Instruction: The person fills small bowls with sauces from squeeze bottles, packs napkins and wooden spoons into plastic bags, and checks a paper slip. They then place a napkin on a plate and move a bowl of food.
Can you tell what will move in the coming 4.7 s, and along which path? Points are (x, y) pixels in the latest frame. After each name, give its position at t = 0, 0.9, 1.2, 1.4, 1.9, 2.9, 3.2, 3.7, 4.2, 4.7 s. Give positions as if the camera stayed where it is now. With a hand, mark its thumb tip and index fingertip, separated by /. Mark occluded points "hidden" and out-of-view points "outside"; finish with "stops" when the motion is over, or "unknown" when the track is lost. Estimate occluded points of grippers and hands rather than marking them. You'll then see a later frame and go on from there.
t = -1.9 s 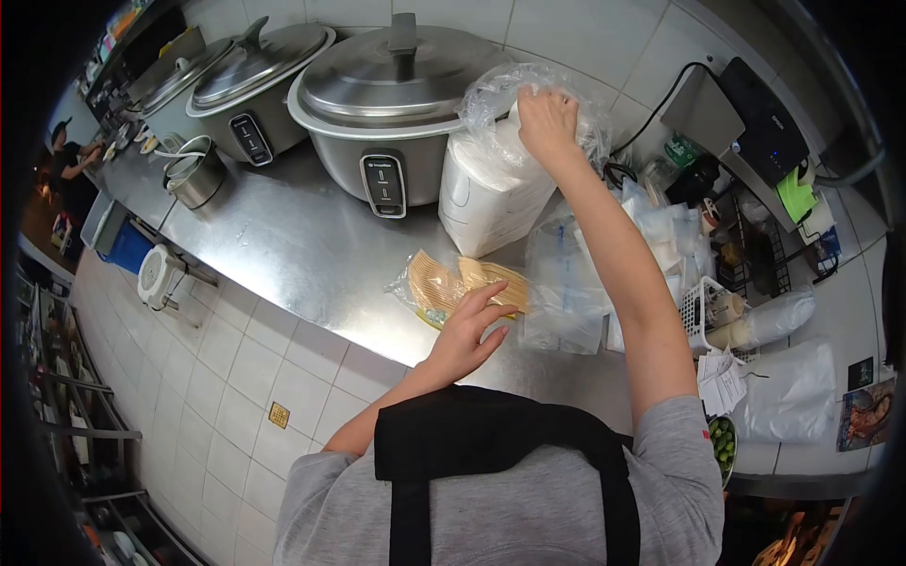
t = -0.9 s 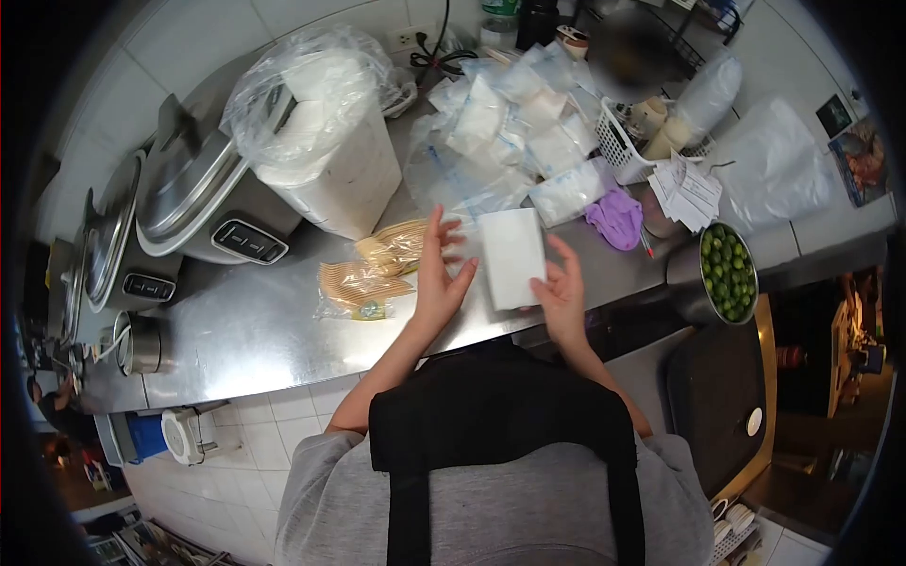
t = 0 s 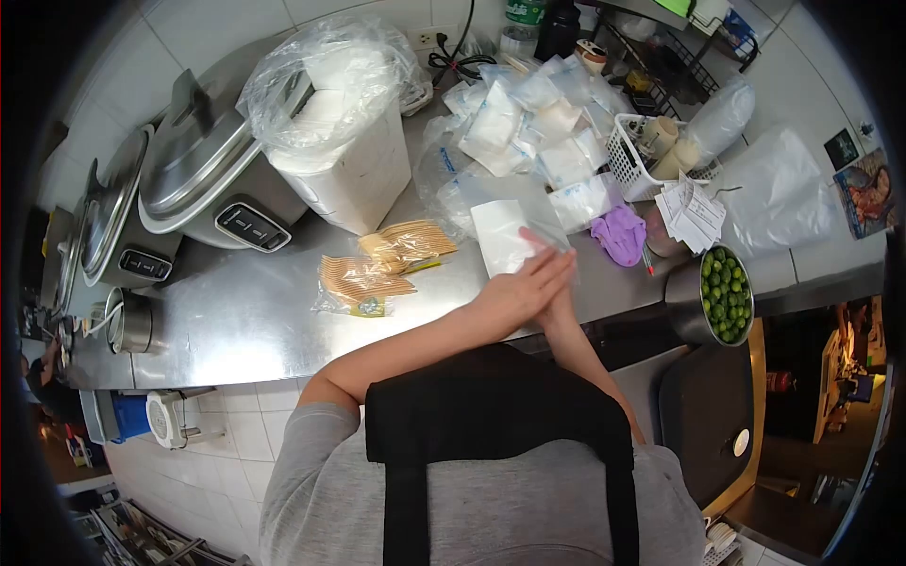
white folded napkin: (501, 235) (463, 221) (434, 278) (403, 316) (346, 337) (349, 338) (323, 340) (293, 367) (292, 331) (281, 363)
clear plastic bag with blue print: (512, 222) (491, 226) (460, 271) (432, 297) (372, 315) (371, 318) (379, 318) (344, 344) (343, 315) (325, 351)
left hand: (534, 295)/(568, 263) (419, 196)/(410, 180) (414, 276)/(403, 255) (361, 324)/(337, 301) (372, 344)/(365, 328) (434, 302)/(427, 305) (378, 313)/(368, 292) (344, 333)/(323, 321) (339, 294)/(329, 286) (333, 324)/(301, 305)
right hand: (534, 256)/(526, 232) (502, 234)/(482, 212) (467, 281)/(455, 269) (440, 303)/(427, 304) (384, 319)/(370, 316) (453, 205)/(451, 208) (436, 242)/(431, 237) (385, 296)/(382, 294) (476, 258)/(479, 256) (458, 260)/(454, 245)

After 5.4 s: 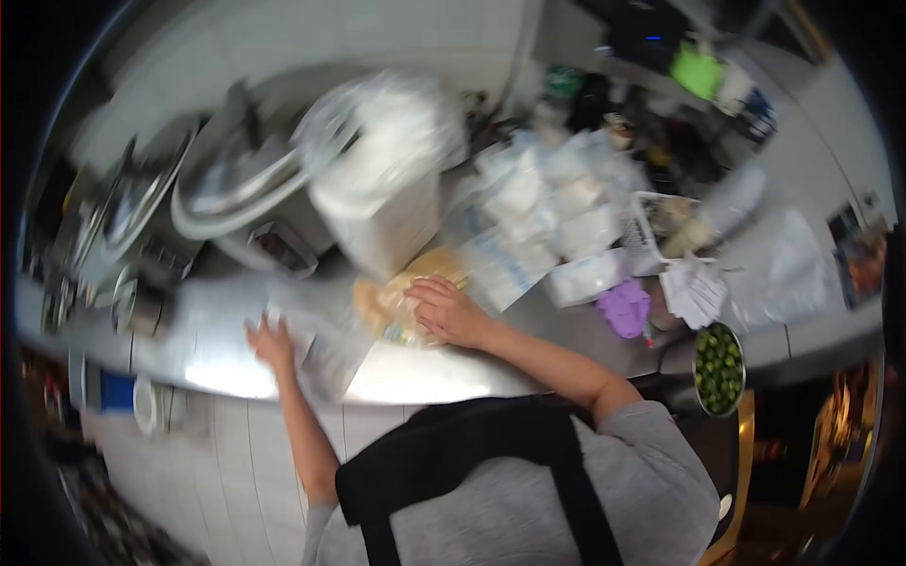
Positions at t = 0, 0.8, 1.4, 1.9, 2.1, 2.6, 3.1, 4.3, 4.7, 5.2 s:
white folded napkin: (296, 337) (268, 328) hidden hidden hidden hidden hidden hidden hidden hidden
clear plastic bag with blue print: (320, 344) (297, 330) hidden hidden hidden hidden hidden hidden hidden hidden
small bunch of wooden cutlery: (432, 320) (459, 325) stops
printed order slip: hidden outside (728, 411) hidden hidden hidden hidden hidden hidden hidden
printed order slip: hidden outside (682, 332) (732, 413) (717, 402) (694, 377) (665, 338) (625, 290) (619, 291) (646, 351)
printed order slip: hidden outside (650, 288) (716, 392) (702, 381) hidden hidden hidden hidden (626, 308)
left hand: (281, 321)/(263, 313) (434, 319)/(442, 297) (682, 327)/(703, 310) (741, 410)/(750, 399) (728, 401)/(733, 389) (703, 373)/(708, 367) (674, 333)/(682, 335) (633, 284)/(643, 295) (628, 286)/(638, 294) (655, 355)/(661, 369)
right hand: (424, 318)/(415, 303) outside (735, 418)/(724, 394) unknown

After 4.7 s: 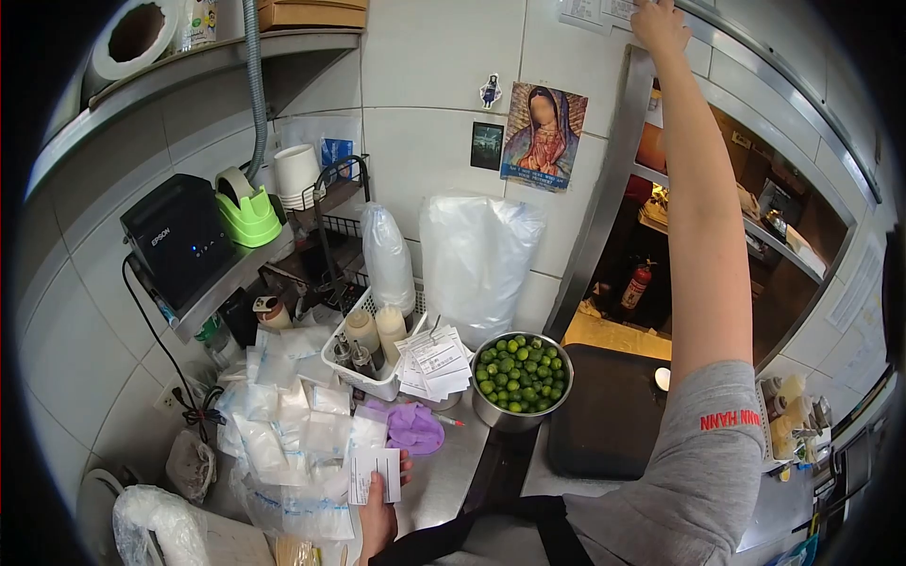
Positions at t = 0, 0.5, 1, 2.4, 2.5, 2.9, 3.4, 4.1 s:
printed order slip: (619, 11) (642, 26) hidden hidden hidden hidden hidden hidden
printed order slip: (374, 475) (438, 486) (666, 537) hidden hidden hidden hidden hidden
printed order slip: hidden (388, 486) (628, 518) hidden hidden hidden hidden hidden
left hand: (371, 469)/(390, 452) (445, 488)/(468, 473) (658, 553)/(658, 519) unknown
right hand: (644, 15)/(644, 3) (524, 454)/(512, 434) (687, 544)/(684, 545) unknown

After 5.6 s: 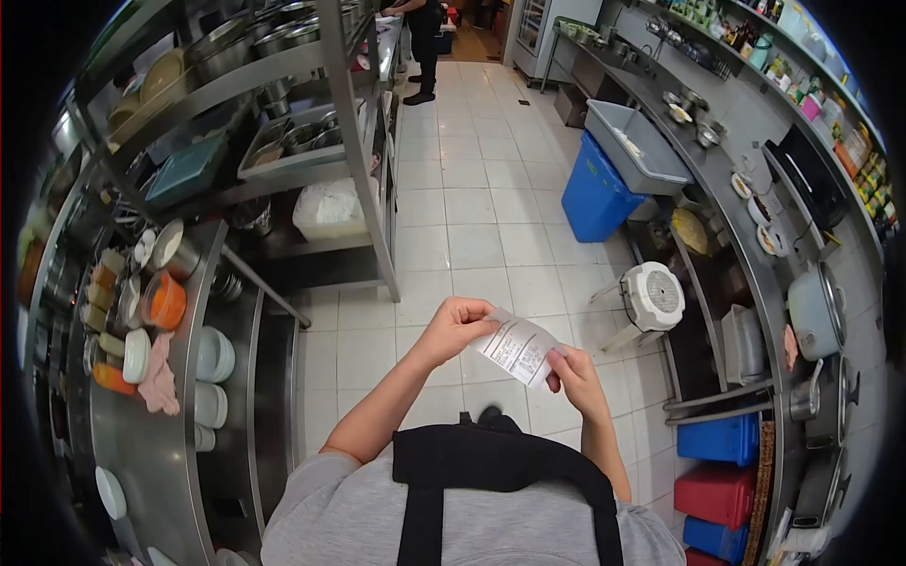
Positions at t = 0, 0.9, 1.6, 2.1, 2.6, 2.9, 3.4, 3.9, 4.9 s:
printed order slip: (518, 347) (464, 107) (406, 27) outside hidden hidden hidden hidden hidden
left hand: (494, 321)/(499, 321) (448, 109)/(451, 111) (404, 63)/(403, 65) (404, 80)/(396, 86) (425, 106)/(417, 114) (488, 174)/(488, 186) (537, 207)/(541, 212) (544, 269)/(545, 279) (556, 485)/(555, 487)
right hand: (549, 350)/(547, 370) (475, 98)/(467, 89) (423, 28)/(416, 27) outside outside (404, 17)/(402, 22) (439, 104)/(437, 110) (464, 259)/(459, 279) (414, 377)/(409, 379)

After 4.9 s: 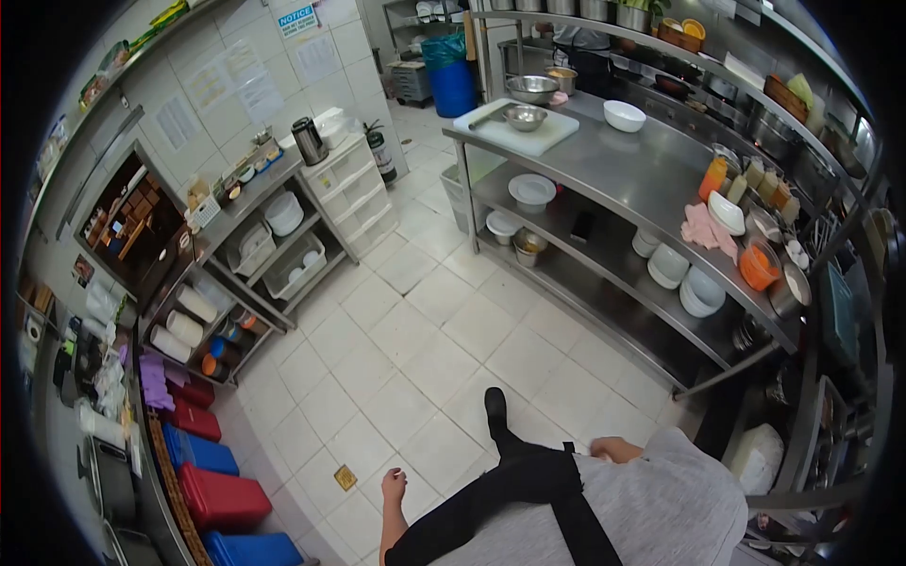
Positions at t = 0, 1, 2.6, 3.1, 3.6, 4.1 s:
left hand: (402, 474)/(400, 471) (353, 330)/(352, 331) unknown
right hand: (589, 461)/(590, 456) (519, 297)/(524, 298) outside outside (435, 160)/(451, 163) (262, 314)/(264, 328)

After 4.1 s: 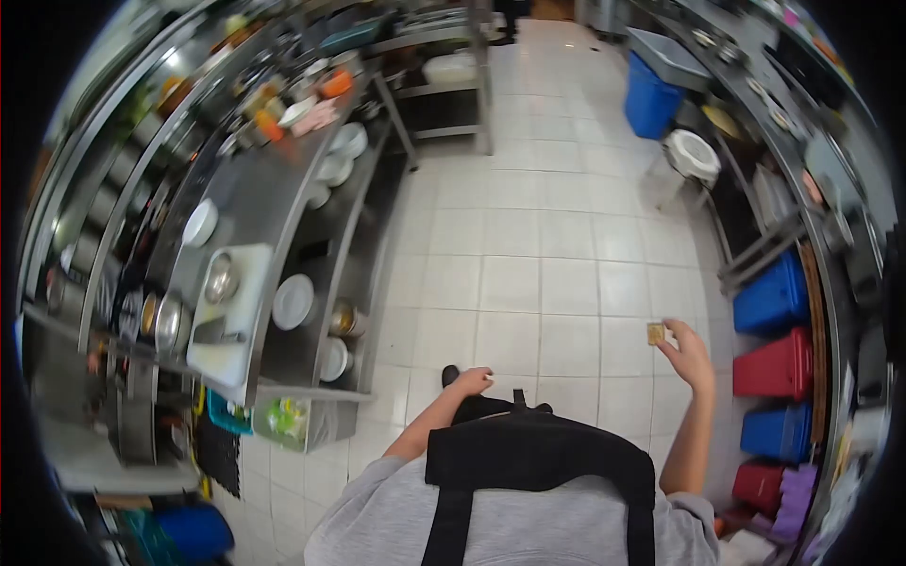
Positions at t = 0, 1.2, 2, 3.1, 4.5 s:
left hand: (487, 380)/(486, 372) (680, 325)/(677, 321) (785, 437)/(782, 440) (836, 480)/(835, 484) (809, 541)/(808, 543)
right hand: (659, 345)/(663, 322) (806, 501)/(804, 497) (825, 516)/(825, 512) (807, 546)/(806, 547) unknown

